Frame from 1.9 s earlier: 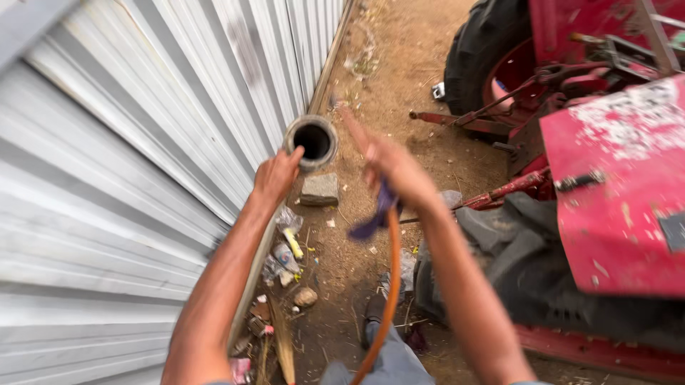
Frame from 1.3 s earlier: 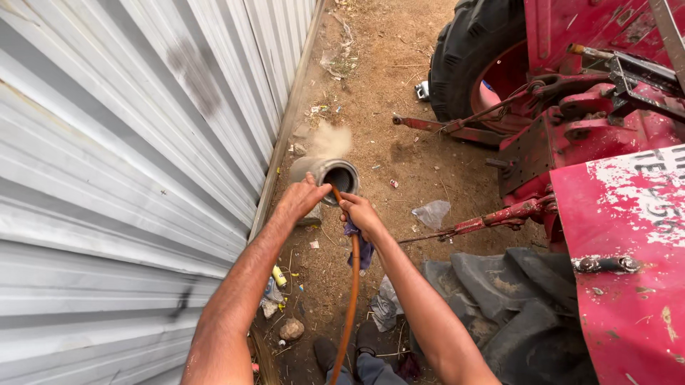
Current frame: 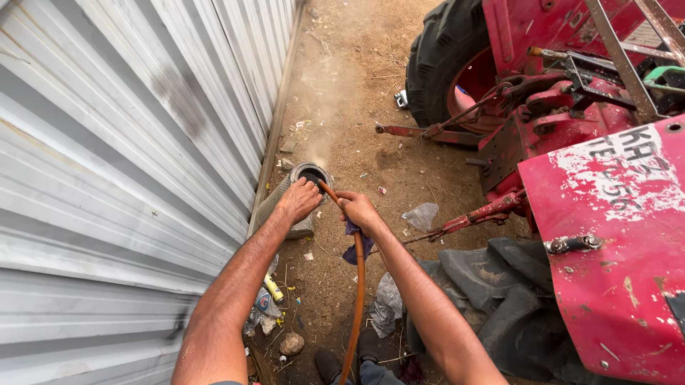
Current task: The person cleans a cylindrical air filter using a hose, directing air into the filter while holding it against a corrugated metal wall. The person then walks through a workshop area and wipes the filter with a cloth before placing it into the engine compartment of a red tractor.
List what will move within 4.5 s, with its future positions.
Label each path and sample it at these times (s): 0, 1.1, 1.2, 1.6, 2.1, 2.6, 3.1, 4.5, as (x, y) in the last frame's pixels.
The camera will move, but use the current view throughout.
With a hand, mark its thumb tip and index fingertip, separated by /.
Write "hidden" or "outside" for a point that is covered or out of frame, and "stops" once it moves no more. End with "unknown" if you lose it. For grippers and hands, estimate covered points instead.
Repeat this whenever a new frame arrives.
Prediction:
cylindrical mesh air filter: (294, 192) (321, 187) (320, 186) (315, 184) (308, 191) (314, 224) (313, 220) (303, 175)
orange air hose: (361, 273) (356, 271) (358, 269) (363, 272) (362, 275) (354, 291) (328, 290) (329, 278)
purple cloth: (356, 245) (352, 229) (348, 228) (356, 224) (351, 231) (348, 260) (331, 261) (326, 248)
left hand: (312, 201)/(310, 198) (316, 214)/(319, 211) (315, 214)/(317, 210) (308, 207)/(314, 201) (301, 210)/(304, 207) (306, 231)/(310, 229) (315, 225)/(300, 213) (302, 192)/(298, 176)
right hand: (338, 202)/(334, 196) (328, 197)/(325, 197) (327, 194)/(325, 193) (331, 194)/(328, 193) (326, 202)/(323, 203) (321, 251)/(324, 241) (310, 240)/(315, 241) (312, 210)/(313, 200)

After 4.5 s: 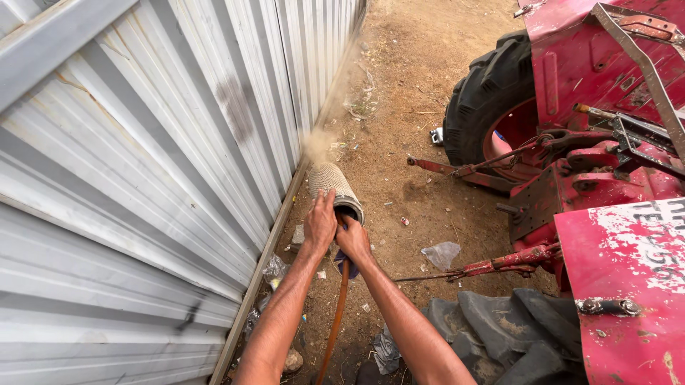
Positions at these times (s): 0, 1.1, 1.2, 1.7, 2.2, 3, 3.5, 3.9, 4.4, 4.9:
cylindrical mesh air filter: (334, 189) (335, 197) (337, 197) (334, 207) (338, 210) (334, 213) (320, 222) (312, 220) (330, 211) (328, 210)
orange air hose: (342, 294) (350, 296) (354, 298) (351, 295) (352, 301) (349, 300) (348, 305) (349, 309) (364, 311) (360, 306)
purple cloth: (345, 264) (355, 259) (354, 260) (348, 275) (356, 278) (347, 270) (352, 269) (357, 270) (361, 265) (353, 265)
left hand: (330, 206)/(330, 190) (337, 214)/(338, 197) (335, 213)/(337, 197) (325, 201)/(323, 190) (327, 206)/(322, 193) (324, 210)/(316, 192) (324, 212)/(315, 199) (336, 216)/(331, 197) (346, 223)/(348, 206) (339, 218)/(342, 202)
right hand: (337, 224)/(340, 215) (339, 223)/(344, 219) (342, 223)/(345, 217) (339, 239)/(343, 223) (343, 234)/(346, 223) (347, 235)/(350, 224) (343, 237)/(343, 227) (342, 236)/(341, 229) (348, 235)/(343, 236) (344, 231)/(345, 226)

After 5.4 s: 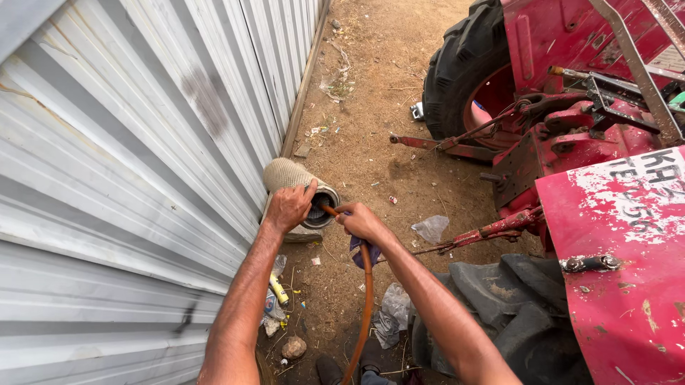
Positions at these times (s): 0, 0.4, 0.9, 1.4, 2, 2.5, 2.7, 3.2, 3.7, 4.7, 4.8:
cylindrical mesh air filter: (300, 188) (296, 179) (305, 180) (314, 198) (318, 199) (320, 203) (329, 199) (328, 198) (320, 196) (349, 181) (347, 182)
orange air hose: (369, 283) (369, 284) (370, 284) (358, 281) (361, 280) (369, 270) (370, 264) (370, 292) (361, 308) (344, 302) (344, 305)
purple cloth: (364, 251) (365, 244) (352, 252) (354, 251) (356, 252) (362, 254) (365, 256) (366, 262) (360, 262) (346, 253) (345, 255)
left hand: (310, 195)/(313, 180) (311, 192)/(317, 179) (307, 190)/(312, 177) (318, 191)/(329, 177) (317, 191)/(329, 176) (321, 187)/(335, 174) (323, 187)/(339, 174) (320, 184)/(326, 177) (340, 192)/(343, 181) (336, 208)/(352, 191) (328, 202)/(349, 186)
right hand: (339, 220)/(338, 214) (337, 216)/(334, 212) (329, 217)/(327, 210) (332, 217)/(334, 206) (339, 217)/(338, 206) (341, 218)/(341, 207) (343, 225)/(341, 213) (347, 219)/(347, 208) (336, 222)/(336, 213) (348, 214)/(353, 199) (346, 213)/(353, 197)

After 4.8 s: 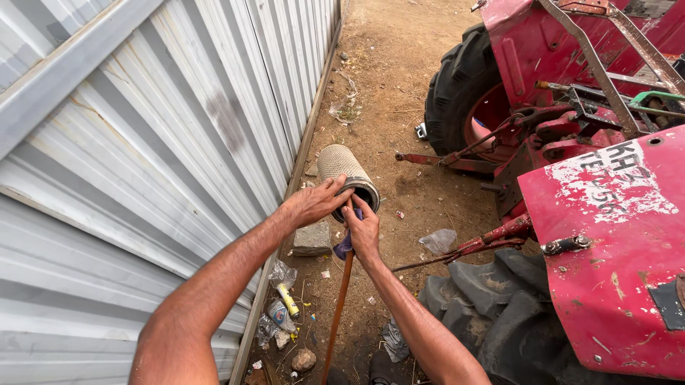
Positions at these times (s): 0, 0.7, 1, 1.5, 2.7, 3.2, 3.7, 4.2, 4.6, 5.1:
cylindrical mesh air filter: (346, 182) (328, 195) (324, 196) (313, 185) (324, 155) (320, 158) (310, 166) (310, 164) (308, 166) (299, 158)
orange air hose: (342, 291) (358, 290) (360, 288) (360, 285) (365, 268) (364, 268) (361, 261) (366, 269) (361, 263) (362, 275)
purple cloth: (344, 246) (355, 250) (361, 251) (363, 258) (360, 244) (359, 234) (354, 234) (361, 235) (356, 238) (357, 255)
left hand: (329, 199)/(347, 185) (326, 208)/(320, 195) (313, 201)/(316, 193) (308, 157)/(295, 162) (317, 138)/(301, 138) (308, 131)/(297, 141) (305, 139)/(290, 146) (318, 140)/(308, 137) (316, 147)/(312, 138) (306, 143)/(299, 132)
right hand: (344, 207)/(351, 194) (346, 210)/(348, 203) (347, 205)/(347, 198) (349, 214)/(352, 199) (358, 214)/(359, 199) (359, 204)/(363, 190) (351, 199)/(353, 184) (353, 201)/(355, 188) (350, 200)/(353, 186) (348, 215)/(346, 206)

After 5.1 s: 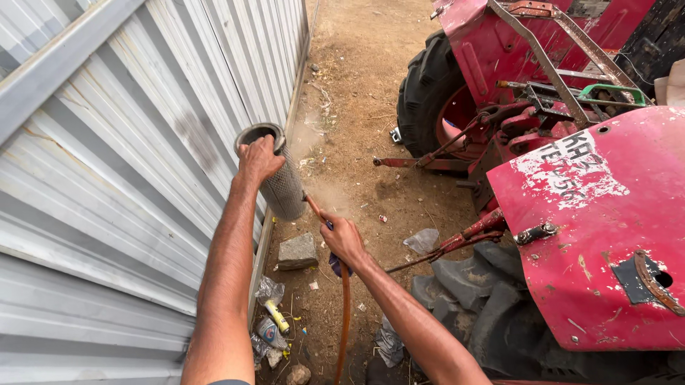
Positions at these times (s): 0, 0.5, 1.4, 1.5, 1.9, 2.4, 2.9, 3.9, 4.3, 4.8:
cylindrical mesh air filter: (273, 173) (269, 159) (274, 194) (274, 195) (277, 197) (276, 187) (282, 181) (286, 187) (279, 197) (284, 199)
orange air hose: (346, 284) (349, 286) (332, 271) (335, 275) (342, 279) (346, 298) (347, 304) (347, 291) stops
purple cloth: (339, 264) (341, 257) (320, 235) (318, 238) (335, 241) (333, 257) (335, 269) (351, 270) (345, 274) (352, 277)
left hand: (279, 158)/(271, 147) (278, 147)/(265, 140) (277, 175)/(273, 162) (275, 176)/(272, 164) (283, 179)/(274, 166) (286, 167)/(275, 161) (282, 177)/(283, 164) (287, 179)/(280, 168) (285, 183)/(285, 171) (284, 183)/(277, 170)
right hand: (327, 226)/(324, 216) (329, 225)/(329, 216) (313, 206)/(314, 191) (314, 209)/(314, 196) (319, 217)/(319, 206) (323, 231)/(323, 221) (323, 236)/(323, 225) (325, 227)/(328, 215) (324, 231)/(325, 218) (326, 233)/(326, 220)

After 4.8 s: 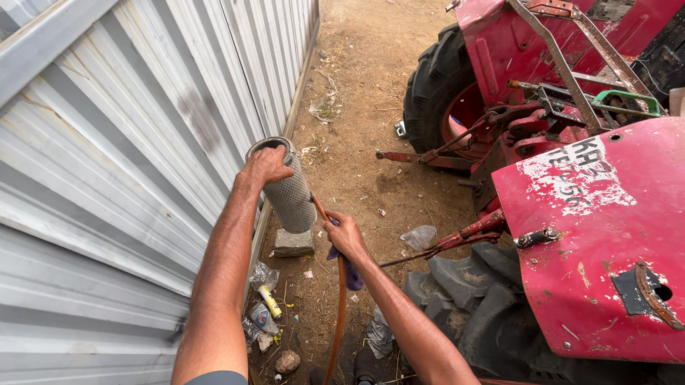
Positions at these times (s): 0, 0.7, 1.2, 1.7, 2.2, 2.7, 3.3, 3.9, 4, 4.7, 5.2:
cylindrical mesh air filter: (286, 187) (281, 164) (282, 162) (284, 154) (280, 159) (284, 176) (273, 197) (274, 204) (271, 193) (265, 155) (266, 161)
orange air hose: (342, 284) (341, 293) (348, 291) (335, 287) (329, 292) (333, 281) (338, 276) (344, 273) (350, 275) (344, 283) (344, 282)
purple cloth: (349, 269) (339, 262) (345, 261) (329, 264) (338, 272) (332, 258) (332, 249) (336, 247) (338, 247) (334, 250) (332, 248)
left hand: (287, 171)/(280, 157) (290, 149)/(276, 143) (282, 136)/(268, 133) (270, 129)/(258, 130) (270, 134)/(256, 134) (270, 150)/(262, 159) (278, 181)/(277, 170) (274, 166)/(268, 163) (272, 161)/(267, 157) (276, 150)/(267, 142) (268, 148)/(266, 141)
right hand: (325, 224)/(327, 211) (330, 229)/(332, 217) (333, 228)/(335, 217) (318, 225)/(321, 213) (325, 229)/(332, 216) (318, 221)/(319, 205) (315, 211)/(313, 197) (318, 213)/(315, 202) (320, 213)/(316, 202) (323, 219)/(320, 211) (317, 218)/(313, 211)

